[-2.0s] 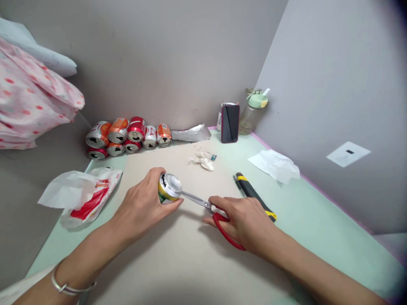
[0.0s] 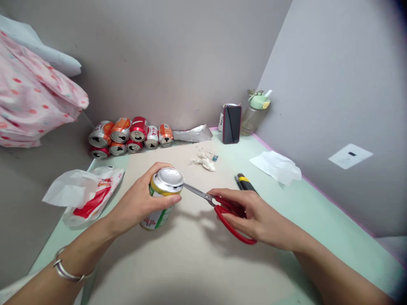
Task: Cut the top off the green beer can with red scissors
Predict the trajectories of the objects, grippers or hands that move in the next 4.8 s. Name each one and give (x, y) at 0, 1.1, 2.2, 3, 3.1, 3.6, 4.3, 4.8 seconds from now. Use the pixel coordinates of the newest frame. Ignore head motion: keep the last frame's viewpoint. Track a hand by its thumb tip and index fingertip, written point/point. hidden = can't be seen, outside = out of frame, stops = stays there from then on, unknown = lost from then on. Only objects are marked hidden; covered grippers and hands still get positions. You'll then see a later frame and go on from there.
green beer can: (161, 199) (164, 205) (160, 198) (164, 193) (165, 193) (172, 198) stops
red-handled scissors: (221, 208) (215, 207) (216, 203) (221, 214) (222, 214) (221, 217) stops
left hand: (183, 194)/(175, 174) (181, 192)/(180, 173) (180, 193)/(174, 172) (181, 194)/(177, 174) (181, 194)/(177, 175) (187, 204)/(184, 184) stops
right hand: (222, 212)/(205, 199) (216, 213)/(203, 194) (217, 209)/(207, 194) (212, 240)/(212, 213) (212, 240)/(213, 213) (210, 239)/(211, 218) (204, 238)/(209, 223) (206, 240)/(207, 218)

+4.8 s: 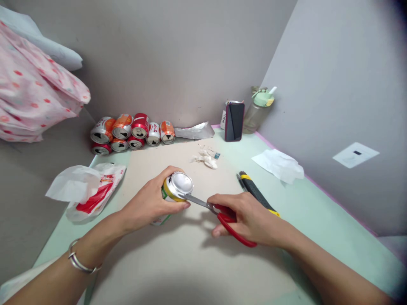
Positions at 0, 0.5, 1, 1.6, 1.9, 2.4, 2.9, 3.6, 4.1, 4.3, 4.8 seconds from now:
green beer can: (174, 195) (168, 196) (168, 197) (170, 181) (167, 179) (170, 201) (169, 193) (166, 173) (186, 197) (193, 202) (195, 202)
red-handled scissors: (220, 213) (222, 212) (221, 213) (219, 214) (220, 206) (221, 196) (220, 192) (217, 196) (224, 206) stops
left hand: (189, 202)/(186, 181) (187, 196)/(182, 178) (189, 197)/(185, 170) (178, 187)/(171, 156) (182, 191)/(171, 153) (183, 185)/(182, 185) (184, 186)/(180, 175) (180, 184)/(168, 155) (189, 204)/(196, 181) (188, 209)/(202, 187) (191, 211)/(201, 186)
right hand: (208, 236)/(210, 215) (211, 235)/(215, 213) (209, 226)/(220, 220) (205, 222)/(221, 222) (207, 218)/(214, 211) (212, 205)/(215, 194) (215, 205)/(216, 187) (221, 199)/(213, 190) (211, 207)/(204, 182) (207, 200)/(199, 190) (209, 202)/(201, 193)

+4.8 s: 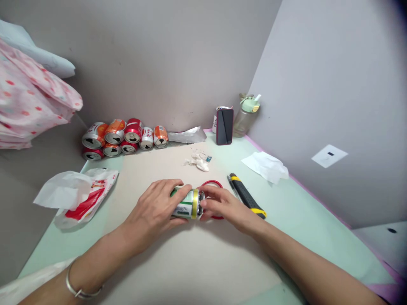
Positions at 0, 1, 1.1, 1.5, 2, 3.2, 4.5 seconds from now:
green beer can: (186, 203) (180, 199) (179, 197) (178, 195) (175, 192) (171, 184) (172, 181)
left hand: (182, 213)/(191, 188) (182, 209)/(187, 185) (183, 207)/(186, 181) (184, 205)/(185, 180) (184, 201)/(182, 175) (177, 186)/(174, 170) (180, 194)/(176, 175)
right hand: (198, 202)/(191, 195) (214, 205)/(197, 192) (216, 202)/(199, 188) (213, 199)/(198, 187) (214, 197)/(199, 183) (212, 187)/(206, 183) (202, 210)/(202, 188)

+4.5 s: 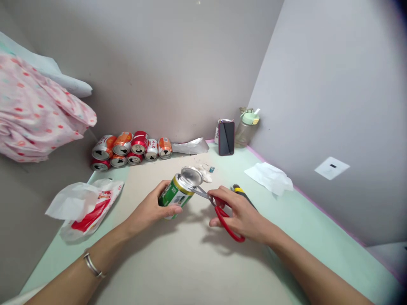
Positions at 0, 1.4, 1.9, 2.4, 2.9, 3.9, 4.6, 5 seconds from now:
green beer can: (176, 193) (172, 185) (172, 185) (167, 183) (167, 186) (169, 184) (172, 185) (173, 187)
left hand: (184, 206)/(180, 187) (163, 176)/(172, 178) (164, 177)/(171, 180) (163, 178)/(160, 179) (171, 196)/(159, 176) (162, 175)/(166, 178) (164, 178)/(169, 178) (166, 179)/(170, 180)
right hand: (206, 223)/(206, 200) (207, 212)/(205, 206) (206, 215)/(207, 212) (206, 211)/(208, 218) (205, 214)/(217, 224) (204, 212)/(208, 208) (206, 212)/(210, 204) (205, 213)/(209, 209)

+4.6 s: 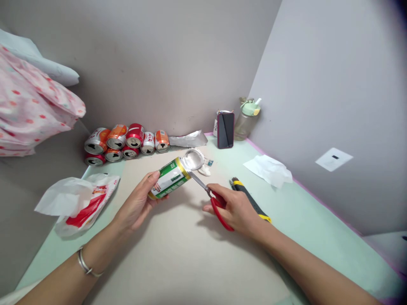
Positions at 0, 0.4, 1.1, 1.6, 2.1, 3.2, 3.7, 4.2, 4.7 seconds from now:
green beer can: (169, 179) (170, 181) (170, 179) (168, 185) (168, 178) (170, 180) (180, 190) stops
left hand: (160, 172)/(166, 172) (162, 172)/(167, 173) (161, 172)/(162, 177) (166, 203)/(172, 184) (171, 194)/(166, 168) (176, 195)/(173, 176) (181, 207)/(181, 185) (181, 209)/(182, 186) (184, 211)/(184, 186)
right hand: (204, 205)/(208, 198) (203, 206)/(207, 202) (203, 205)/(201, 206) (205, 205)/(206, 202) (208, 201)/(206, 208) (205, 202)/(208, 194) (206, 206)/(207, 194) (204, 207)/(205, 194) (204, 207)/(206, 197)

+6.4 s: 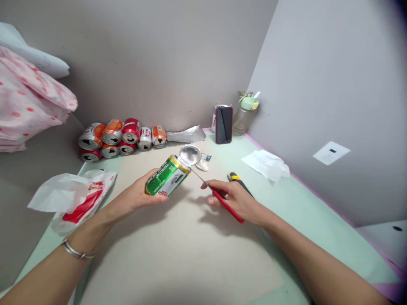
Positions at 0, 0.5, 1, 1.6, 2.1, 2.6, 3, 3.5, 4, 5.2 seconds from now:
green beer can: (167, 177) (169, 182) (168, 183) (168, 180) (167, 179) (168, 175) (167, 177) (173, 206) (165, 185) (177, 187)
red-handled scissors: (215, 191) (215, 193) (215, 193) (214, 193) (216, 194) (217, 193) (217, 192) (220, 202) (216, 191) (215, 196)
left hand: (170, 196)/(170, 170) (170, 201)/(173, 180) (168, 193)/(175, 177) (170, 190)/(169, 177) (172, 192)/(166, 169) (169, 187)/(161, 159) (171, 192)/(171, 175) (156, 220)/(179, 208) (157, 197)/(173, 186) (176, 207)/(181, 187)
right hand: (204, 199)/(203, 194) (204, 199)/(205, 196) (204, 201)/(204, 198) (203, 197)/(204, 200) (205, 198)/(205, 203) (206, 197)/(211, 205) (208, 198)/(203, 198) (205, 202)/(205, 192) (207, 202)/(203, 185) (203, 203)/(204, 194)

